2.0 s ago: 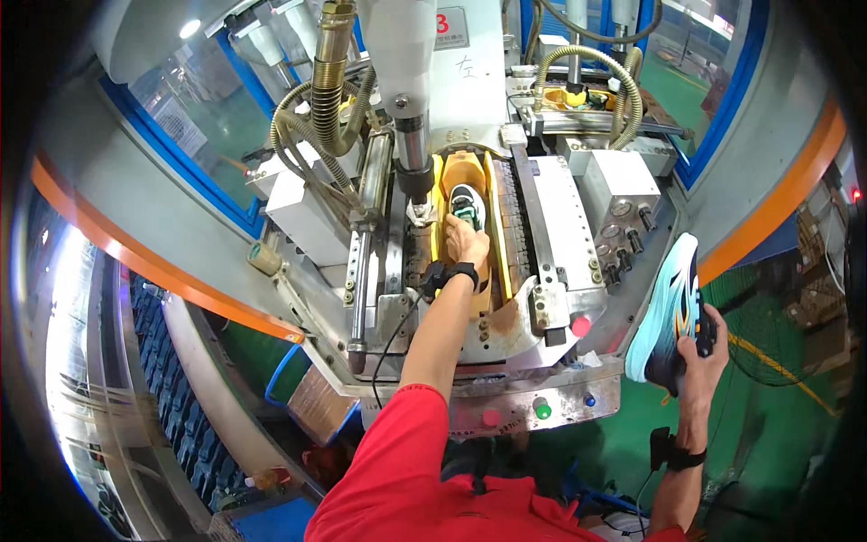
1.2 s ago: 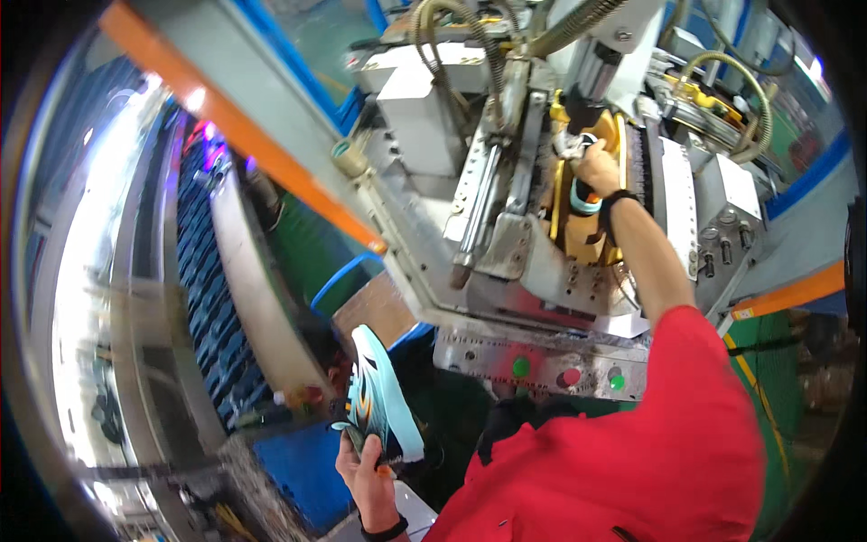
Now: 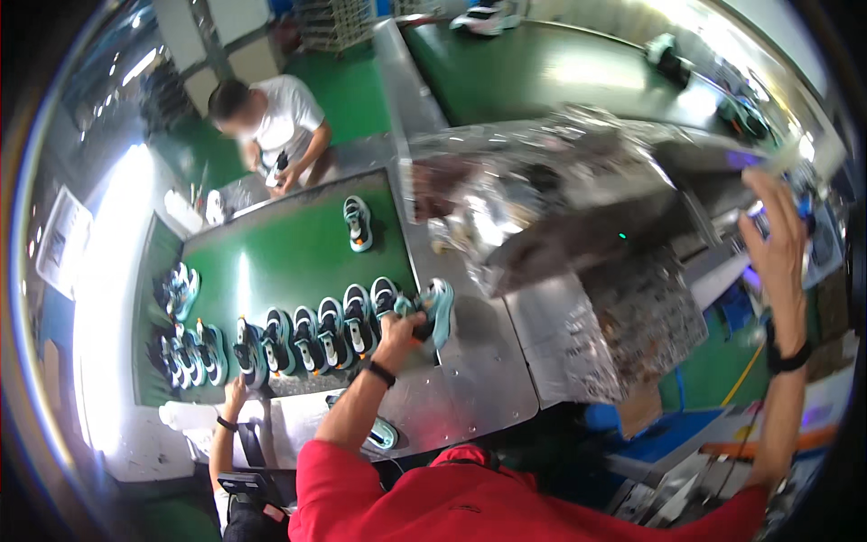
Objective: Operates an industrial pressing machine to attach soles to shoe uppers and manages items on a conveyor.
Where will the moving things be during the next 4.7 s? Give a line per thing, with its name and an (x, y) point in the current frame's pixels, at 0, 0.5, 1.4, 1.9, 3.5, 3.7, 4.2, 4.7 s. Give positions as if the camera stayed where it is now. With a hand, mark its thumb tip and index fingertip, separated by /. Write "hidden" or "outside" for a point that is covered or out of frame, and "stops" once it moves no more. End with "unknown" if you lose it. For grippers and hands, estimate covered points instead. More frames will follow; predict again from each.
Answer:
black and turquoise sneaker: (433, 314) (383, 215) hidden hidden hidden hidden (368, 223) (368, 223)
black and turquoise sneaker: hidden hidden (827, 250) outside outside outside outside hidden
black and turquoise sneaker: hidden hidden hidden hidden (700, 531) (673, 510) (552, 473) (397, 323)
left hand: (423, 315)/(422, 314) (397, 233)/(373, 222) (601, 432)/(617, 377) outside (678, 526)/(684, 506) (647, 509)/(648, 493) (537, 472)/(529, 466) (402, 334)/(384, 322)
right hand: (753, 219)/(751, 180) (529, 18)/(488, 3) unknown

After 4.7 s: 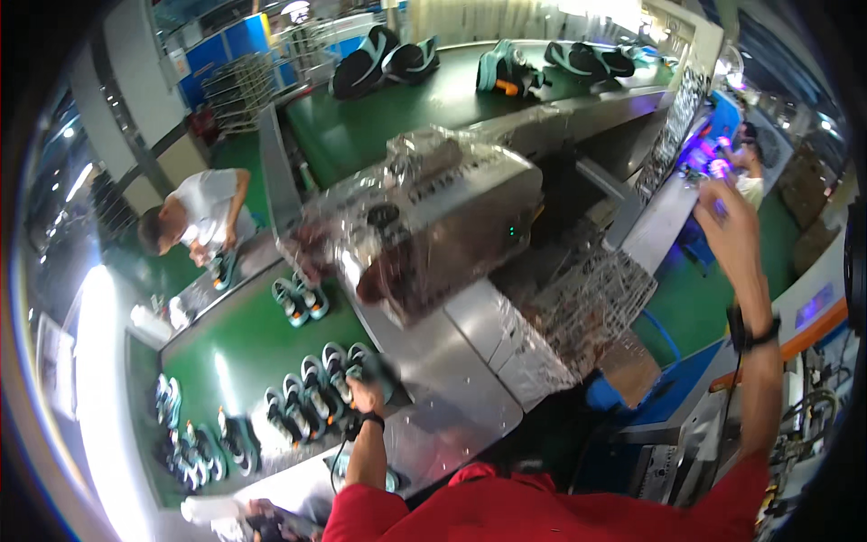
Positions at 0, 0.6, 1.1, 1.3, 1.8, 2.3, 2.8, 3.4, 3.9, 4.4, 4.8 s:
black and turquoise sneaker: (509, 73) (531, 71) (698, 125) (762, 327) outside hidden hidden (726, 524) (728, 528) hidden hidden
black and turquoise sneaker: hidden hidden hidden hidden hidden outside outside (741, 469) (627, 491) (403, 370) (332, 278)
left hand: (375, 380)/(356, 374) (396, 376)/(371, 370) (503, 389)/(508, 364) (654, 428)/(661, 337) outside outside (722, 539)/(719, 540) (691, 463)/(692, 444) (585, 482)/(576, 474) (396, 373)/(395, 371) (346, 284)/(328, 283)
right hand: (704, 215)/(704, 190) (522, 47)/(528, 57) (666, 197)/(711, 73) (709, 367)/(804, 297) outside unknown

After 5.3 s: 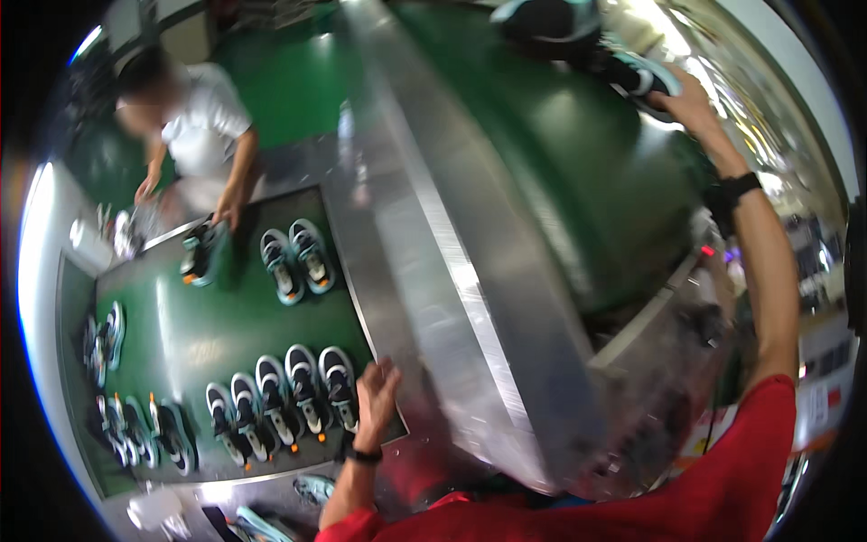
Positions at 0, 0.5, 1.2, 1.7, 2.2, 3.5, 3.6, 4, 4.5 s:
black and turquoise sneaker: (639, 81) (809, 333) outside hidden outside outside hidden hidden hidden
black and turquoise sneaker: hidden hidden hidden outside outside (484, 508) (445, 475) (359, 379) (350, 375)
black and turquoise sneaker: hidden hidden hidden hidden hidden hidden hidden (758, 189) (575, 35)
left hand: (395, 375)/(390, 362) (671, 449)/(678, 447) outside outside outside (457, 487)/(446, 482) (426, 453)/(410, 445) (381, 389)/(348, 383) (380, 395)/(350, 390)

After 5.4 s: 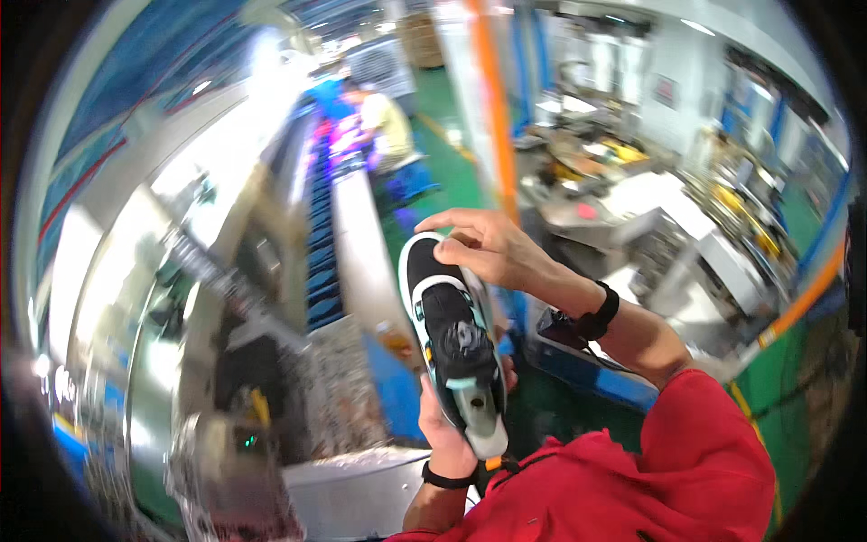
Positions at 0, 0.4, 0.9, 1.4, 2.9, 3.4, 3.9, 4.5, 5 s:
black and turquoise sneaker: hidden (748, 232) (683, 226) (683, 219) (605, 278) (559, 350) (408, 523) outside hidden
black and turquoise sneaker: (454, 341) (693, 266) (770, 302) (714, 225) (686, 215) (686, 215) hidden hidden hidden
black and turquoise sneaker: hidden hidden hidden hidden hidden hidden (146, 359) (147, 379) (130, 389)
left hand: (417, 377)/(471, 336) (686, 290)/(662, 268) (686, 250)/(669, 239) (660, 250)/(660, 255) (547, 330)/(546, 330) (533, 403)/(527, 403) (418, 519)/(420, 520) outside (359, 520)/(362, 512)
right hand: (440, 250)/(424, 235) (699, 288)/(704, 265) (776, 316)/(785, 306) (717, 215)/(727, 214) (696, 111)/(701, 114) (694, 130)/(701, 127) unknown

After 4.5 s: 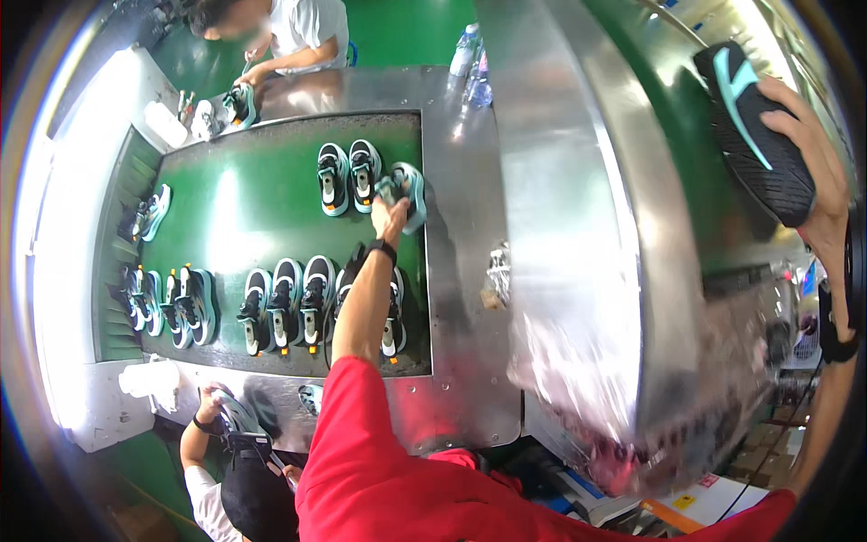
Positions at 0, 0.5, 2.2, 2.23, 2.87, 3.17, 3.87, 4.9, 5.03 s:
black and turquoise sneaker: (404, 196) hidden hidden hidden hidden hidden (398, 167) stops
black and turquoise sneaker: hidden hidden outside outside (618, 539) (582, 538) (441, 344) hidden hidden
black and turquoise sneaker: (753, 133) (783, 134) outside outside outside outside hidden hidden hidden
left hand: (405, 205)/(389, 202) (487, 353)/(490, 347) outside outside outside/(613, 536) outside/(573, 534) (437, 347)/(433, 347) (598, 445)/(612, 443) (679, 465)/(689, 477)

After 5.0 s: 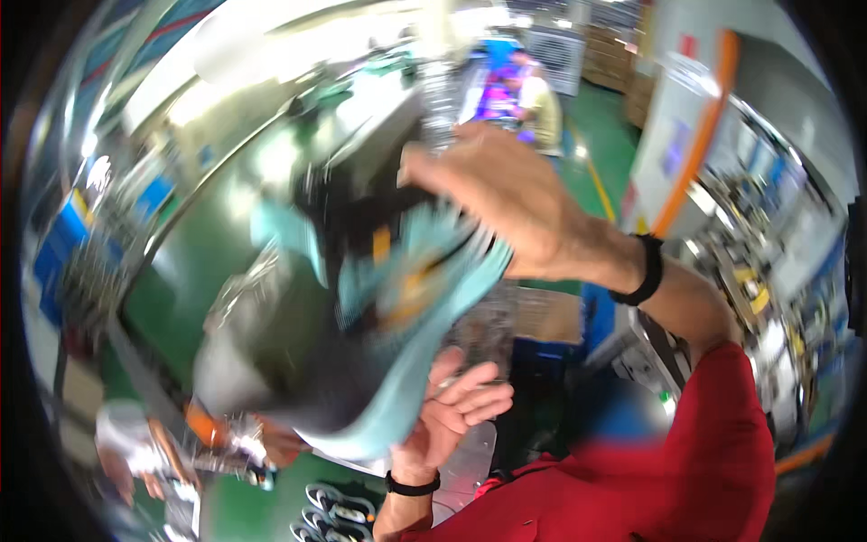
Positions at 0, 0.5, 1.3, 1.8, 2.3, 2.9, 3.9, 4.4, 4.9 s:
black and turquoise sneaker: hidden hidden (749, 357) (746, 357) (636, 352) (519, 463) (325, 482) (326, 485) hidden
black and turquoise sneaker: (355, 318) (733, 354) (767, 461) (764, 364) (743, 339) (744, 345) hidden hidden hidden
black and turquoise sneaker: hidden hidden hidden hidden hidden hidden hidden (196, 207) (648, 338)
left hand: (392, 400)/(464, 359) (705, 374)/(700, 351) (747, 379)/(740, 361) (735, 356)/(731, 354) (648, 370)/(633, 358) (520, 470)/(514, 469) (354, 483)/(335, 497) (360, 481)/(336, 485) (625, 346)/(650, 330)
right hand: (444, 238)/(416, 168) (749, 385)/(747, 345) (770, 466)/(776, 468) (768, 351)/(773, 357) (733, 343)/(736, 342) (647, 381)/(648, 376) (151, 274)/(144, 251) (206, 142)/(214, 135) (682, 248)/(667, 236)

